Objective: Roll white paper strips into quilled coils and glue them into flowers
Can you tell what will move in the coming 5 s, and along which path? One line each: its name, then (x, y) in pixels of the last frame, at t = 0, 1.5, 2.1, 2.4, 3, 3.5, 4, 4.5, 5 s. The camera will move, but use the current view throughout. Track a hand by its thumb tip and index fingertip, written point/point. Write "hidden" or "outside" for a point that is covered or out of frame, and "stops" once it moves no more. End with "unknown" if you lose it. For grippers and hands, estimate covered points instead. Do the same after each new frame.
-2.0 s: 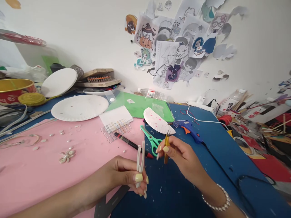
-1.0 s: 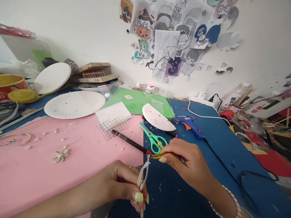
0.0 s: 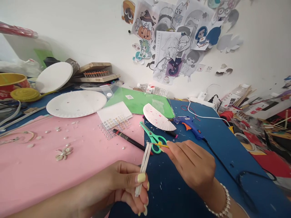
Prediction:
folded white paper strip: (143, 168) (134, 190) (129, 195) (130, 196) (131, 196) (133, 180) (136, 173) (134, 175) (133, 180)
yellow tweezers: (165, 147) (155, 161) (152, 162) (152, 161) (152, 161) (156, 159) (157, 159) (158, 159) (154, 157)
left hand: (149, 173)/(149, 189) (146, 160)/(140, 172) (144, 158)/(139, 172) (145, 158)/(139, 170) (145, 158)/(136, 171) (144, 158)/(138, 169) (144, 162)/(145, 164) (145, 161)/(143, 172) (146, 159)/(140, 171)
right hand: (165, 150)/(167, 146) (155, 164)/(157, 157) (152, 166)/(154, 158) (152, 164)/(154, 157) (153, 162)/(153, 155) (150, 160)/(152, 158) (152, 160)/(151, 167) (153, 159)/(157, 169) (156, 157)/(154, 158)

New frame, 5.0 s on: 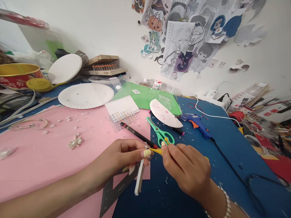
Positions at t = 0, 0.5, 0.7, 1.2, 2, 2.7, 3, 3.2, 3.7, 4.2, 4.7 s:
folded white paper strip: (141, 171) (135, 168) (136, 172) (139, 167) (139, 163) (141, 163) (139, 165) (138, 165) (139, 167) (148, 157) (150, 172)
yellow tweezers: (162, 152) (162, 154) (163, 157) (160, 154) (162, 155) (162, 156) (159, 156) (163, 157) (165, 159) (164, 165) (165, 179)
left hand: (154, 153)/(147, 163) (151, 152)/(145, 165) (150, 155)/(146, 168) (152, 151)/(146, 161) (149, 152)/(147, 162) (151, 156)/(146, 162) (151, 155)/(147, 163) (150, 156)/(151, 161) (147, 158)/(153, 161) (144, 148)/(148, 148) (151, 162)/(154, 175)
right hand: (164, 151)/(162, 152) (157, 159)/(155, 152) (158, 158)/(157, 163) (163, 155)/(158, 153) (156, 158)/(155, 161) (157, 156)/(164, 163) (159, 156)/(159, 163) (156, 161)/(155, 156) (153, 160)/(157, 164) (156, 169)/(160, 172) (161, 185)/(167, 183)

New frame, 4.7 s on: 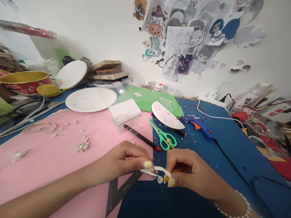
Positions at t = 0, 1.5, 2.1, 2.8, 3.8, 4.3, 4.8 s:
folded white paper strip: (154, 172) (153, 159) (153, 159) (153, 160) (154, 165) (154, 164) (154, 168)
yellow tweezers: (168, 179) (168, 159) (168, 158) (167, 162) (165, 166) stops
left hand: (154, 162)/(158, 175) (156, 166)/(150, 172) (155, 173)/(156, 175) (156, 174)/(154, 177) (156, 180)/(154, 178) (157, 180)/(156, 179) (156, 184)/(153, 180)
right hand: (164, 185)/(170, 183) (162, 164)/(161, 165) (162, 162)/(159, 166) (161, 167)/(162, 171) (160, 169)/(157, 175) (156, 169)/(157, 171) (155, 172)/(157, 172)

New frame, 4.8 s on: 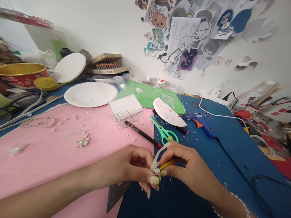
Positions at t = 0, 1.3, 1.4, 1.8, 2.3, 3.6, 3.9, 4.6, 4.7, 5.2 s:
folded white paper strip: (156, 166) (154, 162) (154, 161) (154, 162) (154, 163) (154, 166) (154, 169) (155, 173) (155, 174) (155, 176)
yellow tweezers: (168, 163) (165, 159) (165, 159) (165, 160) (168, 160) (176, 144) (176, 147) (178, 150) stops
left hand: (158, 182)/(155, 178) (157, 175)/(157, 173) (157, 174)/(158, 172) (157, 176)/(158, 174) (157, 175)/(159, 175) (161, 177)/(160, 182) (161, 178)/(161, 184) (159, 187)/(159, 187) (159, 188)/(160, 188) (160, 172)/(166, 180)
right hand: (157, 170)/(159, 169) (160, 160)/(157, 159) (160, 160)/(157, 159) (160, 162)/(157, 164) (165, 164)/(159, 161) (177, 147)/(168, 141) (176, 148)/(168, 145) (177, 151)/(172, 156) (177, 151)/(172, 155) (178, 152)/(170, 154)

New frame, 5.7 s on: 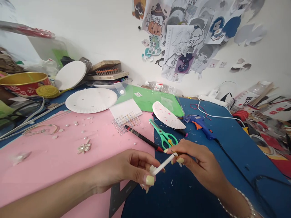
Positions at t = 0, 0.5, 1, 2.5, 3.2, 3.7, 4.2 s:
folded white paper strip: (154, 171) (154, 180) (154, 180) (154, 174) (154, 170) (148, 180) (145, 180)
yellow tweezers: (179, 155) (178, 156) (178, 155) (180, 159) (172, 156) (167, 159) (163, 160)
left hand: (158, 185)/(163, 173) (156, 195)/(160, 190) (155, 191)/(155, 185) (158, 181)/(156, 179) (161, 173)/(170, 175) (159, 167)/(163, 170) (161, 161)/(156, 173)
right hand: (176, 157)/(167, 153) (175, 160)/(164, 156) (173, 158)/(163, 154) (177, 158)/(173, 166) (171, 156)/(168, 160) (167, 159)/(163, 162) (164, 165)/(161, 156)

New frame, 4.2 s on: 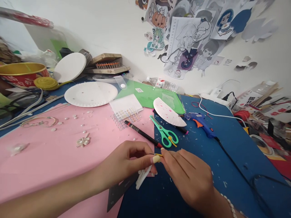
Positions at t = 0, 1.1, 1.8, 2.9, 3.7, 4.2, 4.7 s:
folded white paper strip: (144, 174) (142, 170) (144, 169) (154, 159) (154, 162) (148, 165) (144, 170)
yellow tweezers: (163, 156) (169, 160) (164, 158) (169, 159) (167, 163) (165, 156) (163, 156)
left hand: (162, 157)/(156, 168) (159, 154)/(155, 168) (160, 154)/(155, 165) (158, 163)/(161, 165) (154, 161)/(164, 164) (157, 158)/(157, 163) (158, 155)/(153, 163)
right hand: (164, 161)/(161, 152) (162, 160)/(163, 169) (165, 159)/(161, 156) (165, 160)/(161, 175) (163, 164)/(164, 184) (168, 157)/(164, 163) (167, 158)/(162, 148)

